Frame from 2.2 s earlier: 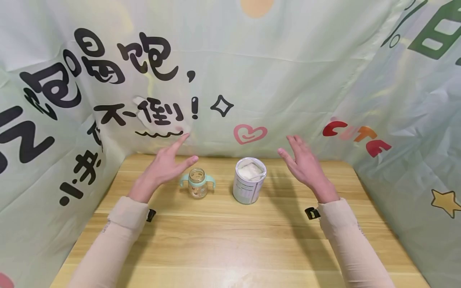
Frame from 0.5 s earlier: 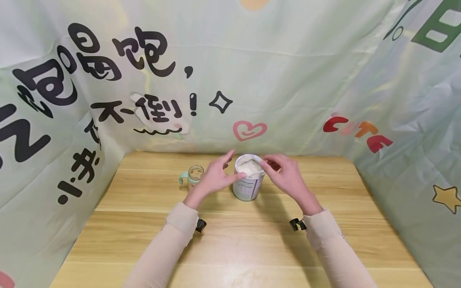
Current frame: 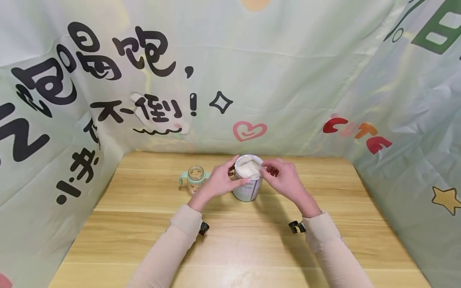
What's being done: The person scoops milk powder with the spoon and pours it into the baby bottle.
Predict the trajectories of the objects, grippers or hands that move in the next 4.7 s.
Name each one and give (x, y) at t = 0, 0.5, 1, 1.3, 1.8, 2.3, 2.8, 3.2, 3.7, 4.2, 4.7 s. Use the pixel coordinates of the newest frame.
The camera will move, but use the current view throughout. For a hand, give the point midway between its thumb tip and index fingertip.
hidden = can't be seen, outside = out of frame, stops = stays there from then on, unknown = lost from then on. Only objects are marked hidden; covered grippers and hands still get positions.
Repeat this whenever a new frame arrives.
right hand: (265, 170) (262, 170) (262, 166) (263, 162) (261, 163) (259, 163) (261, 164) (264, 161) (267, 160) (270, 159) (271, 158)

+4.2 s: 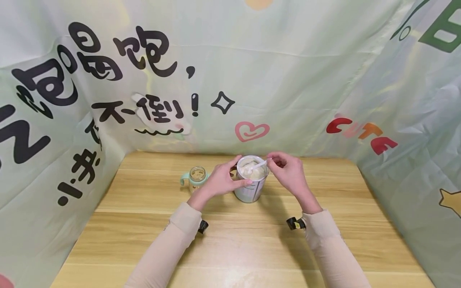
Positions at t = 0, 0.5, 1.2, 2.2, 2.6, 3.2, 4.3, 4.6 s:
white plastic measuring spoon: (259, 165) (258, 164) (258, 165) (259, 163) (259, 161) (247, 156) (214, 162) (209, 164)
left hand: (250, 168) (250, 169) (251, 169) (250, 169) (248, 168) (223, 160) (201, 172) (201, 174)
right hand: (272, 160) (273, 159) (269, 162) (277, 157) (277, 156) (266, 151) (229, 157) (223, 159)

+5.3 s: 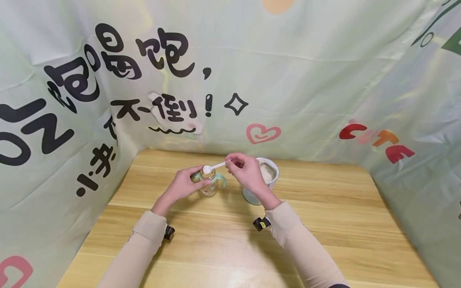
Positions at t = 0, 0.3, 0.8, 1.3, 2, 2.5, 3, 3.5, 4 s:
right hand: (229, 163) (229, 163) (228, 164) (228, 165) (229, 167) (229, 168) (229, 171) (230, 173) (230, 178)

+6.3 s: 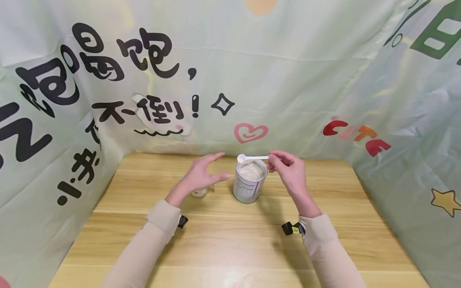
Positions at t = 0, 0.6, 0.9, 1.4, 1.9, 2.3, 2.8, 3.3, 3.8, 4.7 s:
white plastic measuring spoon: (253, 158) (259, 162) (261, 164) (256, 167) (252, 165) (249, 166) (250, 171) (252, 170) (255, 167) (256, 166)
left hand: (230, 165) (245, 165) (248, 166) stops
right hand: (273, 155) (279, 160) (279, 163) (272, 166) (264, 166) (260, 170) (258, 173) (261, 170) (267, 164) (275, 163)

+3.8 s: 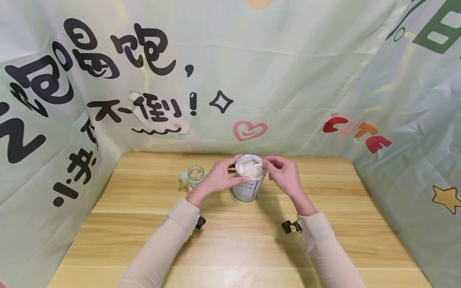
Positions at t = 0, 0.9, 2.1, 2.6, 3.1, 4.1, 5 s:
white plastic measuring spoon: (254, 166) (255, 164) (256, 160) (247, 158) (235, 157) (215, 161) (207, 162)
left hand: (250, 167) (250, 167) (248, 166) (236, 162) (220, 163) (203, 172) (200, 173)
right hand: (267, 162) (275, 161) (276, 156) (267, 155) (255, 153) (233, 156) (223, 158)

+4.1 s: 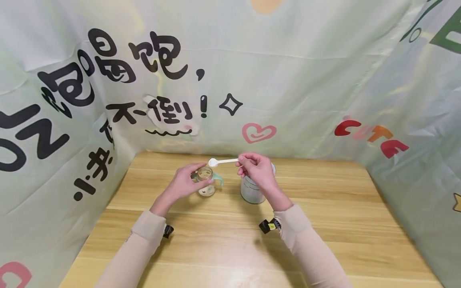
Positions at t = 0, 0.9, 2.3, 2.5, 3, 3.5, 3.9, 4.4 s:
white plastic measuring spoon: (223, 162) (216, 163) (213, 168) stops
right hand: (242, 158) (231, 159) (225, 166) (226, 166) (227, 168) (229, 171) stops

